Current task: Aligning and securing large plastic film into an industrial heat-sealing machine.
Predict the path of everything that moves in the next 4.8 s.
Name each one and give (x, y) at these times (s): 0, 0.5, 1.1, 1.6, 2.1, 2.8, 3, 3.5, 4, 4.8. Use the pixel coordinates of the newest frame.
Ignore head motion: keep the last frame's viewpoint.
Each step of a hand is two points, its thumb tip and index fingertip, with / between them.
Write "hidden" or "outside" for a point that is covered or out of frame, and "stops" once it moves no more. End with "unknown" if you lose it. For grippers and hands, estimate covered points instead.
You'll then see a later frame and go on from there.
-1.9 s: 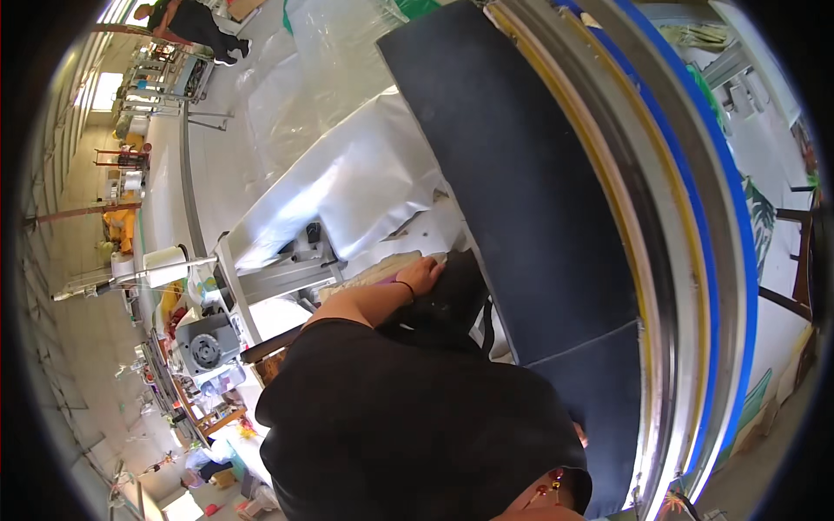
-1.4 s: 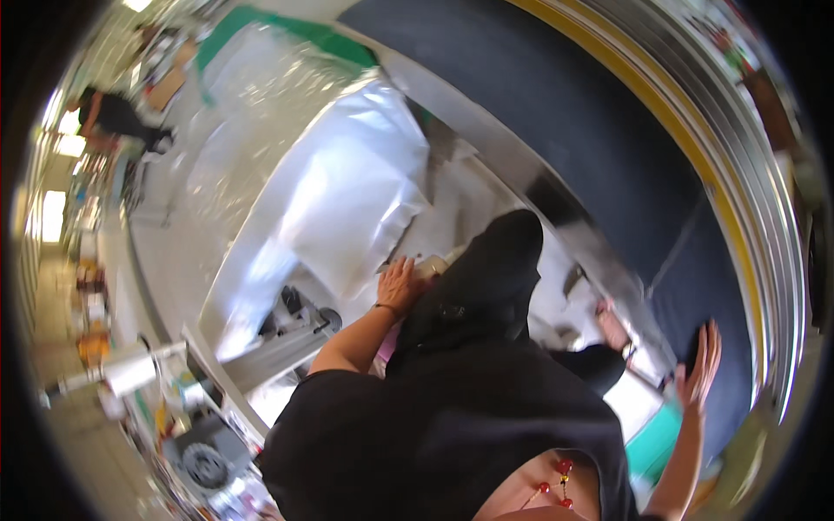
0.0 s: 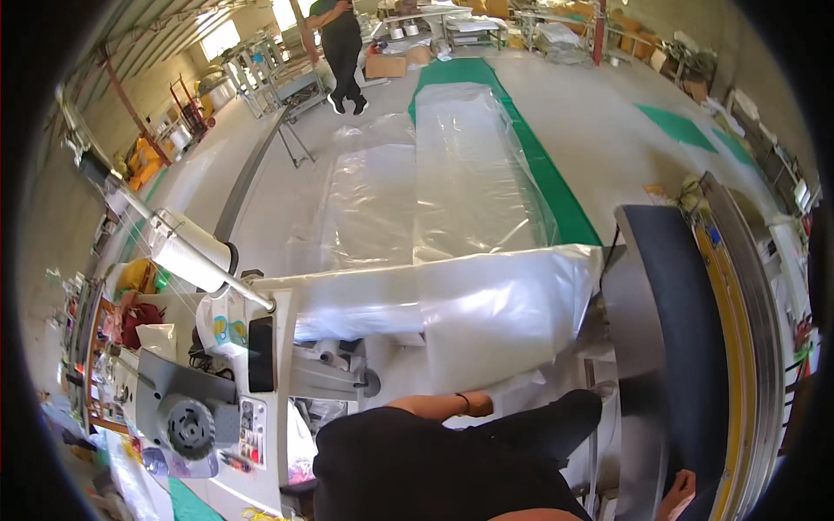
large clear plastic film sheet: (485, 254) (485, 254) (497, 272) (509, 261) (502, 287) (503, 279) (506, 289) (509, 284) (506, 292) (560, 225)
left hand: (488, 412)/(485, 410) (508, 369)/(511, 344) (452, 272)/(443, 264) (512, 277)/(513, 282) (514, 341)/(521, 344) (569, 396)/(568, 381) (548, 338)/(549, 344) (593, 299)/(593, 301) (562, 360)/(568, 339) (546, 222)/(552, 193)
right hand: (688, 465)/(684, 468) (699, 470)/(699, 473) (691, 474)/(689, 475) (677, 469)/(674, 467) (579, 341)/(551, 344) (572, 371)/(565, 379) (608, 371)/(592, 391) (597, 385)/(620, 368) (648, 315)/(614, 293) (725, 131)/(711, 135)

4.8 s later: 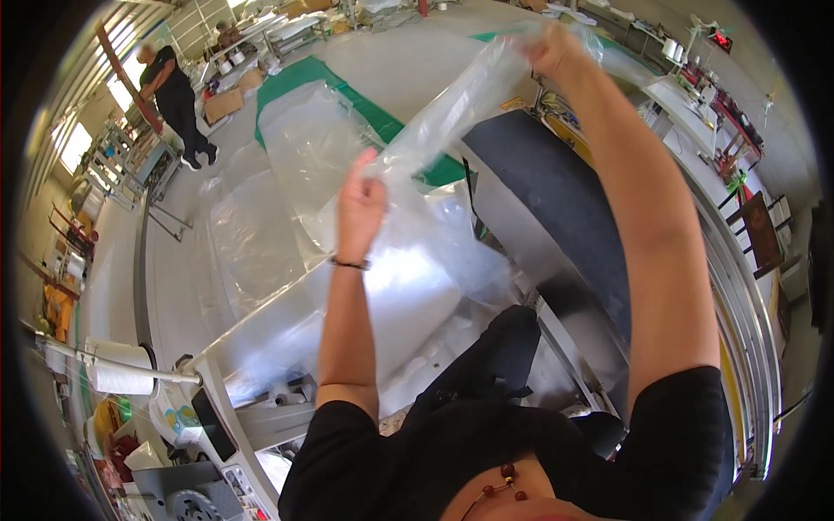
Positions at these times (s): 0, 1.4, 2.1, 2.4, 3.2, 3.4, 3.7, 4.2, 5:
large clear plastic film sheet: (410, 176) (648, 390) (643, 386) (651, 387) (592, 347) (569, 320) (570, 305) (538, 296) (490, 282)
left hand: (381, 181)/(376, 153) (588, 186)/(574, 160) (546, 161)/(542, 151) (548, 164)/(545, 153) (573, 183)/(571, 167) (545, 161)/(543, 148) (503, 136)/(491, 122) (424, 182)/(425, 177) (281, 307)/(274, 308)
right hand: (544, 18)/(532, 29) (717, 514)/(711, 511) (702, 487)/(711, 489) (719, 488)/(720, 494) (713, 443)/(720, 438) (718, 440)/(723, 437) (714, 454)/(717, 457) (719, 424)/(723, 416) (722, 411)/(726, 412)

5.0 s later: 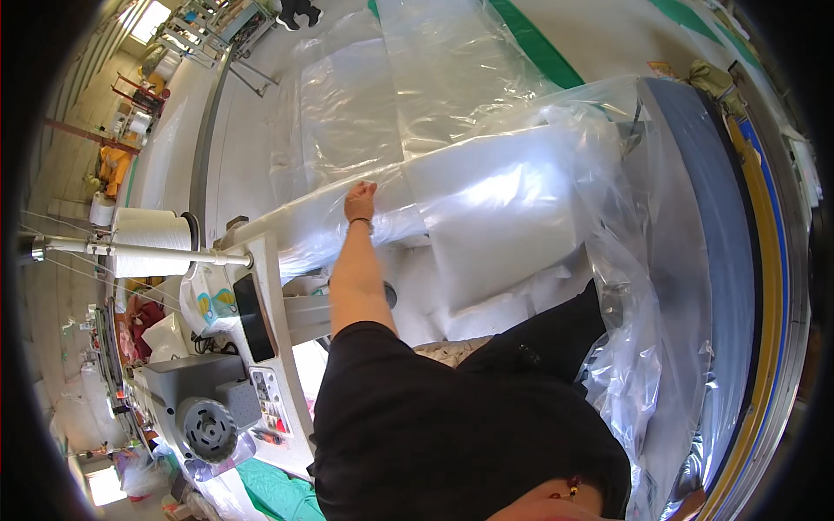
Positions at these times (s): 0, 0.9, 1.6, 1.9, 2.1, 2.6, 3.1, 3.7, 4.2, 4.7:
large clear plastic film sheet: (619, 254) (688, 419) (669, 436) (603, 337) (634, 384) (595, 316) (635, 369) (628, 362) (691, 403) (679, 446)
left hand: (383, 183)/(374, 182) (785, 374)/(773, 362) (662, 330)/(666, 320) (694, 313)/(703, 294) (637, 285)/(656, 275) (731, 184)/(725, 178) (671, 257)/(670, 254) (619, 262)/(622, 253) (730, 81)/(724, 68) (725, 177)/(720, 140)
right hand: (696, 495)/(697, 498) (700, 479)/(739, 461) unknown

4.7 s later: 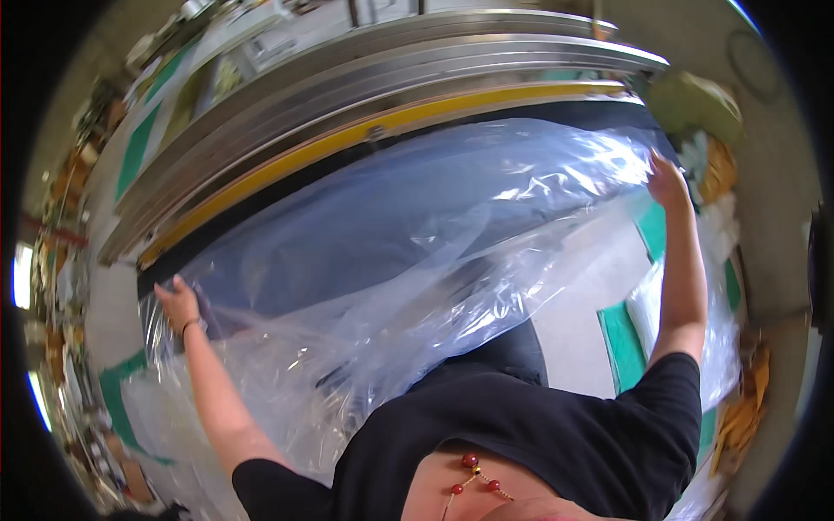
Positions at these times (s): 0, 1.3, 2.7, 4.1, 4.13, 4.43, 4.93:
large clear plastic film sheet: (410, 267) (443, 260) (451, 256) (371, 310) (374, 306) (401, 290) (395, 265)
left hand: (179, 272)/(159, 278) (179, 289)/(171, 286) (178, 286)/(170, 284) (191, 282)/(188, 280) (193, 278)/(191, 278) (172, 294)/(169, 291) (142, 269)/(141, 265)
right hand: (661, 148)/(656, 142) (639, 146)/(641, 145) (646, 145)/(648, 146) (658, 139)/(657, 140) (664, 139)/(662, 140) (648, 136)/(649, 137) (620, 100)/(622, 102)

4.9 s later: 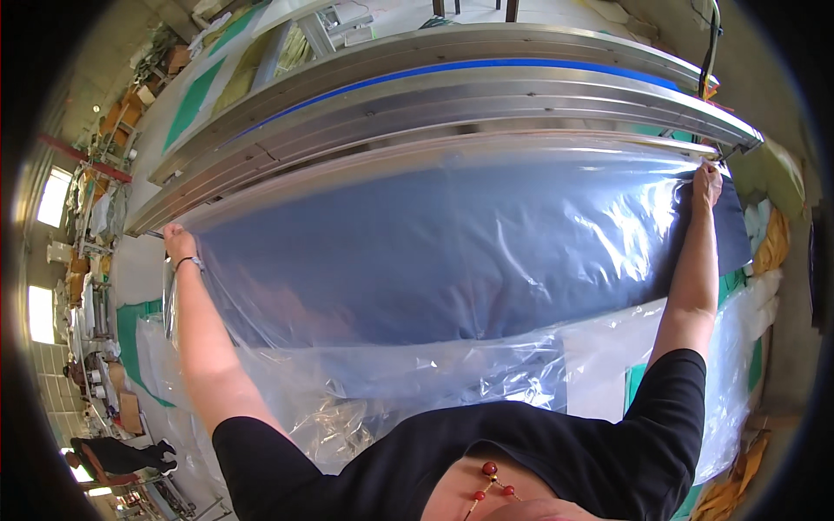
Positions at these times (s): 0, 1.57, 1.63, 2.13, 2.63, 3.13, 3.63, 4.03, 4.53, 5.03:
large clear plastic film sheet: (443, 293) (457, 274) (459, 276) (453, 296) (436, 326) (380, 337) (351, 359) (393, 332) (395, 299) (410, 296)
left hand: (176, 227)/(176, 222) (192, 214)/(189, 217) (196, 210)/(192, 212) (233, 208)/(233, 206) (411, 201)/(410, 205) (352, 253)/(338, 247) (311, 362)/(307, 354) (373, 398)/(369, 391) (147, 306)/(141, 300) (224, 313)/(208, 298)
right hand: (706, 161)/(707, 162) (700, 150)/(702, 150) (698, 149)/(701, 153) (744, 198)/(746, 197) (697, 182)/(687, 165) (453, 207)/(457, 202) (606, 216)/(605, 216) (683, 170)/(686, 179) (670, 175)/(671, 174) (705, 194)/(704, 193)

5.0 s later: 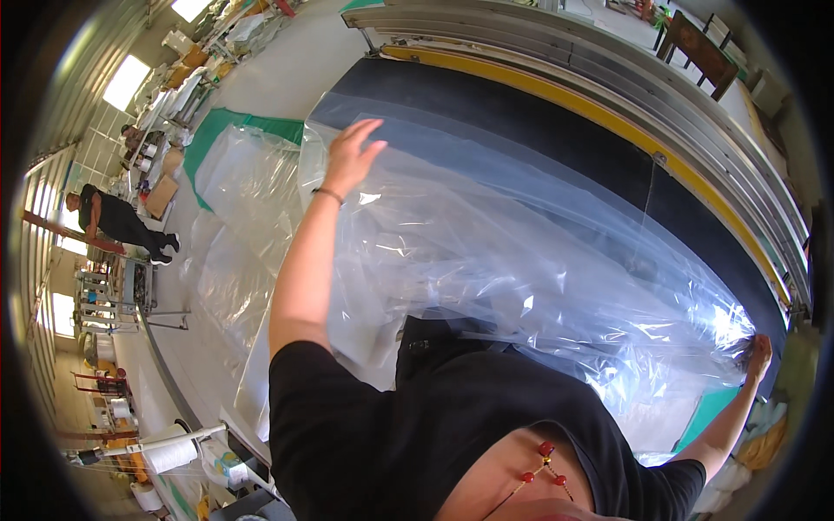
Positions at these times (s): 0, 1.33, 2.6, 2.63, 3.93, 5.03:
large clear plastic film sheet: (502, 254) (488, 242) (620, 243) (630, 238) (598, 229) (611, 229)
left hand: (381, 141)/(375, 119) (363, 107)/(361, 102) (316, 44)/(316, 42) (313, 39)/(314, 38) (391, 48)/(387, 50) (394, 51)/(389, 48)
right hand: (760, 335)/(759, 335) (759, 343)/(762, 342) (774, 327)/(773, 326) (788, 329)/(785, 328) (783, 288)/(784, 290) (782, 284)/(785, 288)

